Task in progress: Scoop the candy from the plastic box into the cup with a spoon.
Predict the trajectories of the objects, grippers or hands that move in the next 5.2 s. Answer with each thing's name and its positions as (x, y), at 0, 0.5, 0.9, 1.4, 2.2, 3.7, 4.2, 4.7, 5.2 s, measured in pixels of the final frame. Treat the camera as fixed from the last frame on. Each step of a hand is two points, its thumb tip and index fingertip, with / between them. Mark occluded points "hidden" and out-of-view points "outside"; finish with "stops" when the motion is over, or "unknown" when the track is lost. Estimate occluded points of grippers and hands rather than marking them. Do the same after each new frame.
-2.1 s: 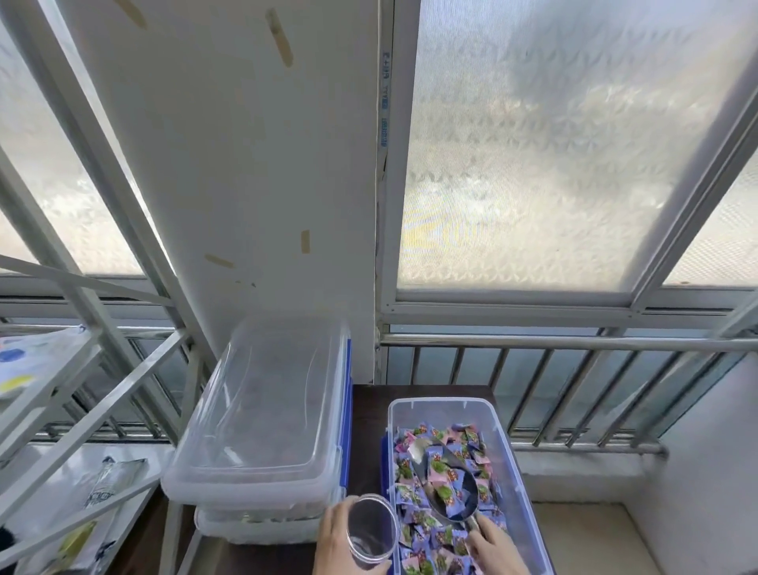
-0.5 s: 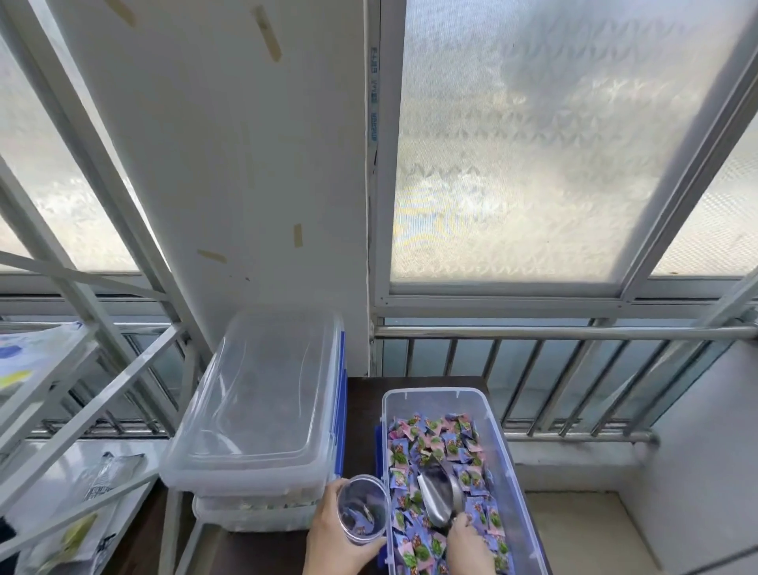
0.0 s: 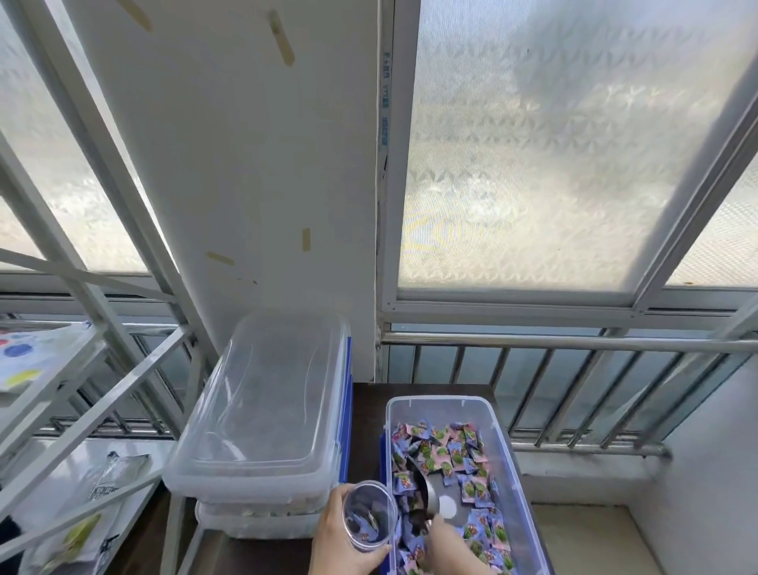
metal scoop: (435, 504) (425, 501) (446, 487) (436, 511) (430, 498) (432, 550) (437, 522) (459, 504) (452, 517)

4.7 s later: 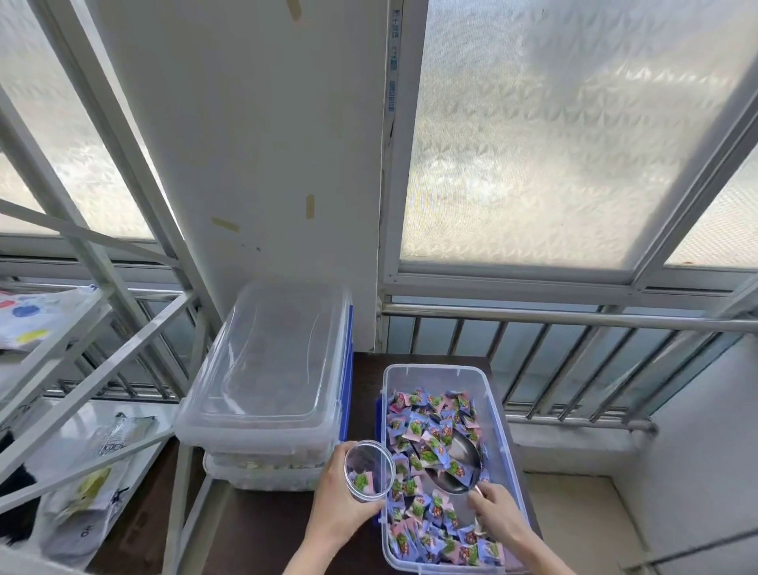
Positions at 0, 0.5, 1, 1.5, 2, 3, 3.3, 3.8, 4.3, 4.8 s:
metal scoop: (454, 462) (447, 470) (423, 468) (425, 463) (434, 443) (424, 499) (425, 486) (437, 450) (401, 463) (470, 473)
left hand: (387, 500)/(373, 457) (396, 498)/(379, 454) (400, 510)/(382, 459) (390, 507)/(377, 467) (386, 507)/(374, 461) (389, 499)/(366, 455) (386, 502)/(366, 456) stops
right hand: (469, 498)/(482, 508) (491, 495)/(501, 498) (469, 471)/(482, 472) (471, 464)/(485, 469) (473, 437)/(488, 461) (451, 525)/(457, 532) (449, 528)/(450, 527) (460, 493)/(469, 499) (445, 461)/(459, 460) (504, 468)/(496, 461)

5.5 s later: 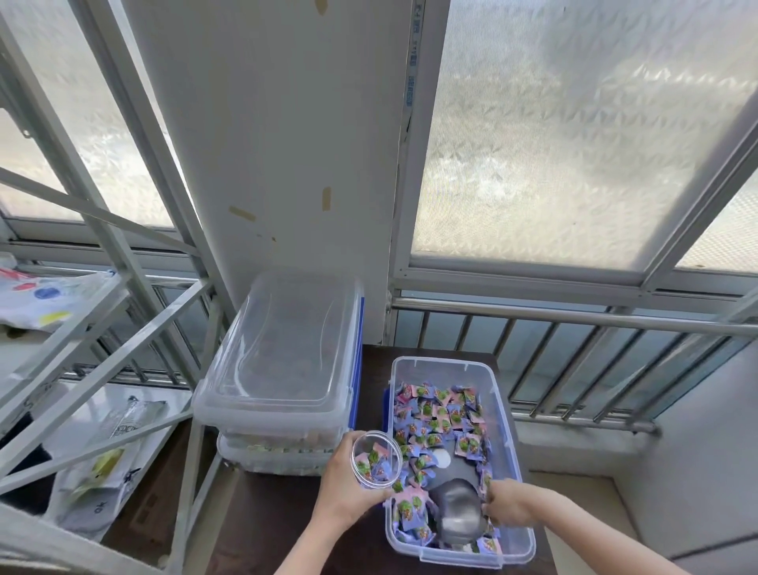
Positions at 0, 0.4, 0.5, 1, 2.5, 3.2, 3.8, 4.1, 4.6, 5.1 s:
clear plastic cup: (375, 461) (371, 459) (372, 460) (369, 460) (369, 467) (369, 465) (371, 462) (368, 462) (368, 463) (360, 472)
metal scoop: (457, 511) (422, 493) (426, 488) (434, 458) (414, 443) (410, 439) (427, 435) (417, 439) (409, 440) (442, 430)
left hand: (398, 494)/(379, 447) (392, 493)/(375, 444) (392, 495)/(374, 445) (392, 494)/(373, 444) (386, 496)/(372, 449) (385, 496)/(371, 448) (387, 492)/(375, 445) (384, 490)/(375, 445) (380, 490)/(371, 450) (381, 501)/(364, 455)
right hand: (489, 508)/(498, 520) (450, 520)/(454, 531) (450, 525)/(444, 527) (439, 502)/(445, 514) (448, 439)/(464, 431) (442, 429)/(454, 430) (466, 425)/(476, 425) (460, 425)/(469, 424) (453, 422)/(453, 418) (488, 444)/(508, 445)

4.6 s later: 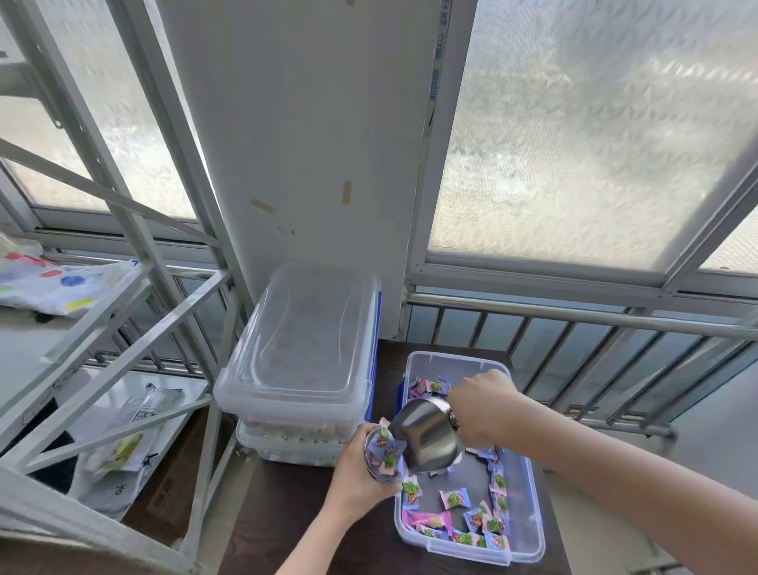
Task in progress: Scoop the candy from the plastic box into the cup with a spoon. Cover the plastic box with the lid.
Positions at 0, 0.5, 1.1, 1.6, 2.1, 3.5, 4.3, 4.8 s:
clear plastic cup: (385, 455) (378, 464) (362, 481) stops
metal scoop: (426, 434) (458, 425) (468, 447) (466, 457) stops
translucent plastic lid: (307, 341) (307, 341) (307, 341) (307, 341) (309, 339) (475, 443) (459, 448) (468, 452)
left hand: (397, 482)/(389, 443) (398, 493)/(382, 447) (382, 508)/(376, 476) (383, 514)/(349, 449) (248, 346)/(237, 329) (424, 449)/(396, 428) (411, 466)/(386, 446) (426, 461)/(387, 462)
right hand: (473, 417)/(473, 414) (507, 440)/(528, 442) (473, 482)/(471, 485) (464, 490)/(473, 483) (384, 355)/(390, 360) (533, 461)/(550, 446) (512, 466)/(528, 447) (520, 471)/(541, 472)

